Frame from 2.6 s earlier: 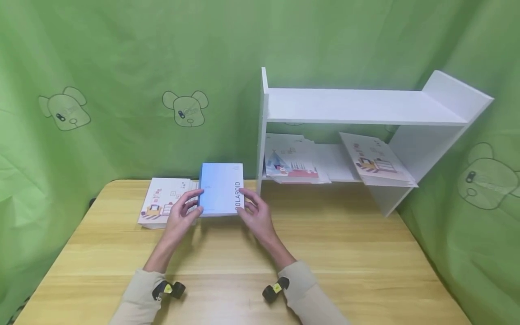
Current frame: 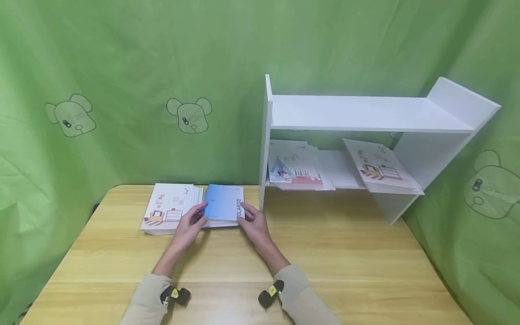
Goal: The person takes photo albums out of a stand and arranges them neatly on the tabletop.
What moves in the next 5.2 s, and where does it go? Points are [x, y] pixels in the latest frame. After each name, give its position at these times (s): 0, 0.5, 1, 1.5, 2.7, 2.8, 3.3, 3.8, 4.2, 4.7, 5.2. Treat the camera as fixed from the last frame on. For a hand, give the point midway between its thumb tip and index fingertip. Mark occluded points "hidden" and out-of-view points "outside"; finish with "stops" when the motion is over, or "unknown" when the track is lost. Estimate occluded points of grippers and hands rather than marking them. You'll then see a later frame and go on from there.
left hand: [221, 208] [223, 210] [222, 212] [223, 212] [221, 206] [220, 205] [222, 202] [228, 202] [231, 200] [237, 201] [247, 199]
right hand: [253, 209] [254, 211] [256, 211] [252, 213] [255, 210] [256, 210] [266, 208] [277, 203] [282, 202] [296, 204] [307, 203]

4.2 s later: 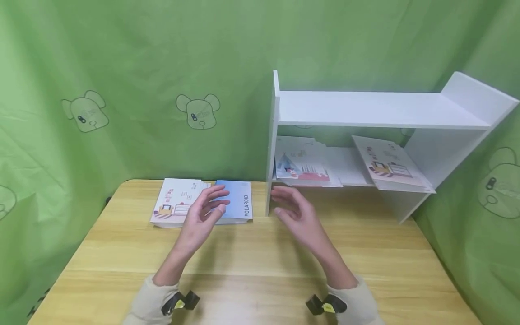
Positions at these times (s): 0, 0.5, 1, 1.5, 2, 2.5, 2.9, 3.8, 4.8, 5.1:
left hand: [237, 196] [243, 196] [253, 195] [263, 192] [273, 190] [280, 186] [285, 184] [289, 180] [293, 178] [294, 177]
right hand: [288, 198] [302, 200] [313, 200] [322, 198] [330, 197] [337, 196] [343, 195] [357, 190] [356, 183] [355, 182]

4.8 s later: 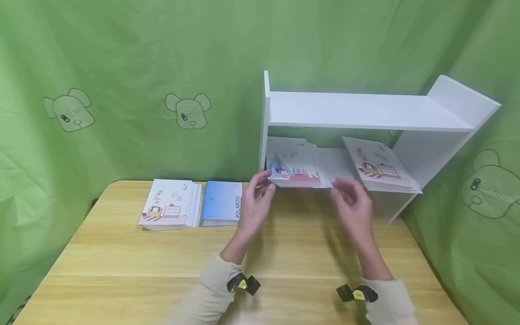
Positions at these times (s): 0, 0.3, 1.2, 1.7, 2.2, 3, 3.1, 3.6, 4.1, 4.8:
white photo album with blue tent picture: [296, 162] [296, 163] [296, 165] [296, 166] [295, 168] [295, 169] [295, 169] [295, 170] [295, 174] [296, 179]
left hand: [284, 179] [285, 178] [285, 180] [285, 182] [284, 181] [285, 187] [285, 189] [285, 191] [284, 192] [283, 196]
right hand: [346, 184] [346, 183] [341, 181] [340, 181] [334, 180] [331, 183] [331, 184] [329, 187] [329, 190] [330, 196]

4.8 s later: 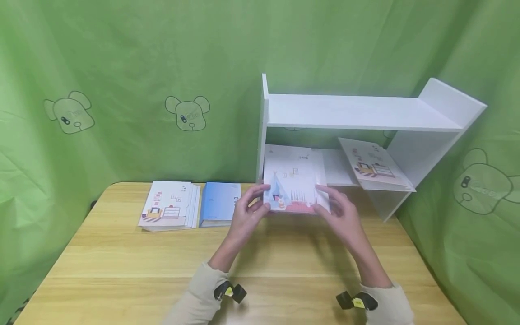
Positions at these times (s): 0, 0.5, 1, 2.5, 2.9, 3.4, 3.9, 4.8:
white photo album with blue tent picture: [294, 179] [295, 185] [296, 191] [297, 203] [297, 205] [296, 209] [294, 216] [284, 225]
left hand: [281, 195] [282, 201] [282, 209] [283, 222] [281, 222] [278, 224] [277, 232] [267, 241]
right hand: [328, 195] [329, 202] [329, 209] [330, 220] [330, 222] [329, 225] [328, 233] [317, 241]

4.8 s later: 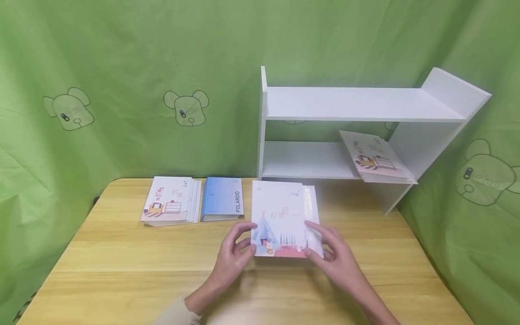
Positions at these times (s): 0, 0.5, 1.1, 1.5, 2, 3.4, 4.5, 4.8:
white photo album with blue tent picture: [284, 219] [278, 224] [270, 228] [264, 231] [257, 233] [238, 244] [229, 247] [229, 247]
left hand: [268, 235] [263, 240] [256, 245] [250, 248] [244, 250] [227, 261] [217, 263] [217, 264]
right hand: [318, 235] [310, 240] [302, 242] [296, 244] [289, 246] [270, 255] [259, 256] [258, 257]

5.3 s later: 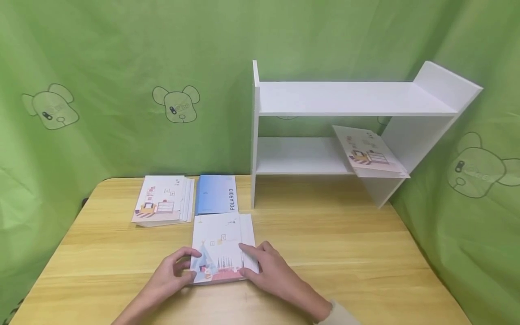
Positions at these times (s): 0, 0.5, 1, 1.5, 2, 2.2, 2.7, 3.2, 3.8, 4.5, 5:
left hand: [212, 265] [212, 262] [209, 254] [208, 241] [214, 228] [218, 222] [234, 213] [248, 208] [267, 200] [286, 193] [299, 192]
right hand: [254, 256] [254, 257] [257, 257] [265, 245] [276, 231] [281, 226] [293, 220] [305, 213] [324, 202] [341, 196] [357, 194]

